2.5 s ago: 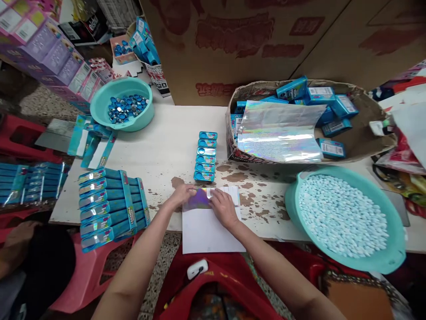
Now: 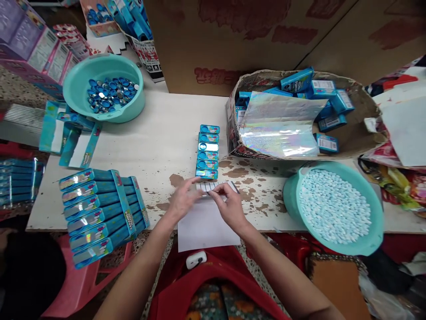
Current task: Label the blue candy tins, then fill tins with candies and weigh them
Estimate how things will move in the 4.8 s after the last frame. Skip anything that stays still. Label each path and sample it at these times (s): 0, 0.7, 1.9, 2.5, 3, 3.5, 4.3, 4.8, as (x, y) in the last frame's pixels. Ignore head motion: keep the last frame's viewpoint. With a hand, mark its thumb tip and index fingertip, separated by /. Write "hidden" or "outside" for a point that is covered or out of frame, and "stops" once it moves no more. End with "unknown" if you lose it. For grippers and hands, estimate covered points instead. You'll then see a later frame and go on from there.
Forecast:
left hand: (198, 187)/(200, 183) (196, 162)/(197, 158) (190, 187)/(191, 180) (196, 152)/(198, 148) (187, 191)/(183, 189) (182, 190)/(185, 192) (190, 147)/(192, 144) (194, 148)/(195, 146)
right hand: (212, 192)/(214, 194) (210, 163)/(219, 164) (208, 200)/(210, 203) (210, 154)/(215, 154) (214, 183)/(217, 181) (189, 209)/(186, 202) (217, 147)/(219, 150) (203, 148)/(205, 154)

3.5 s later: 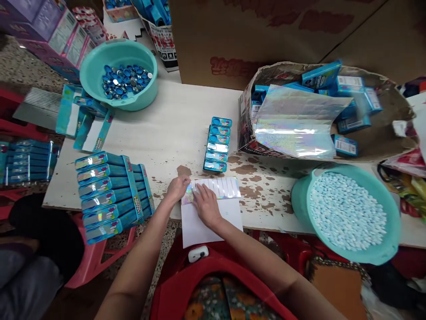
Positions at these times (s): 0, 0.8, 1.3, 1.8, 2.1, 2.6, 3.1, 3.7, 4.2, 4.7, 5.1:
left hand: (188, 181)/(190, 184) (200, 137)/(203, 135) (205, 138)/(206, 136) (209, 132)/(211, 130) (211, 137)/(208, 132) (183, 182)/(183, 181) (189, 179)/(191, 184) (205, 171)/(206, 174) (208, 125)/(210, 123) (211, 134)/(208, 133) (182, 184)/(181, 179)
right hand: (194, 200)/(192, 193) (229, 139)/(230, 143) (214, 139)/(215, 146) (221, 135)/(224, 136) (222, 135)/(230, 135) (218, 185)/(218, 182) (193, 193)/(192, 187) (217, 170)/(218, 175) (222, 127)/(223, 129) (226, 128)/(231, 126) (204, 192)/(204, 190)

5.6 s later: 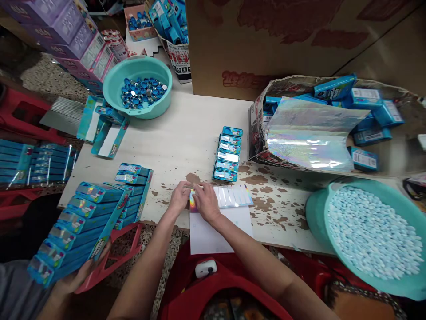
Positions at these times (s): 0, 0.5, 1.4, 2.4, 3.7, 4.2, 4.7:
pack of blue candy tins: (228, 155) (228, 155) (228, 155) (228, 155) (228, 155) (226, 156) (150, 153)
left hand: (191, 191)/(191, 185) (194, 190)/(194, 185) (200, 188)/(198, 183) (193, 183)/(195, 178) (220, 132)/(217, 125) (222, 146)/(222, 143) (154, 181)/(154, 176)
right hand: (196, 195)/(195, 185) (196, 199)/(196, 188) (201, 200)/(200, 189) (206, 203)/(205, 204) (238, 128)/(247, 123) (225, 144)/(224, 144) (155, 145)/(159, 145)

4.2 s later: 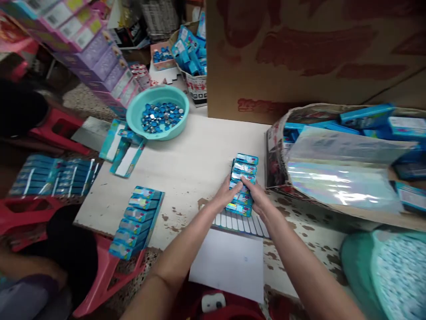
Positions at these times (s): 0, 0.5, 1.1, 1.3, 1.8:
pack of blue candy tins: (242, 185) (163, 177) stops
holographic label sheet: (231, 253) (231, 253) (213, 266) (240, 270) outside
left hand: (238, 178)/(237, 171) (166, 215)/(166, 207) (177, 215)/(205, 220) (218, 242)/(218, 227) outside/(246, 311)
right hand: (241, 175)/(240, 173) (169, 172)/(172, 170) outside outside outside

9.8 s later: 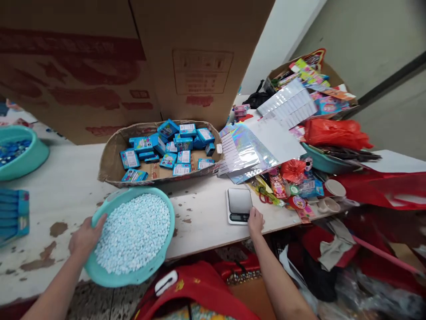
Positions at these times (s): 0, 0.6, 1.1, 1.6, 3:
small digital scale: (240, 205) (204, 200) (205, 205) stops
right hand: (254, 208)/(252, 206) (211, 195)/(214, 189) (190, 195)/(194, 187) (210, 229)/(210, 221) (213, 229)/(213, 221)

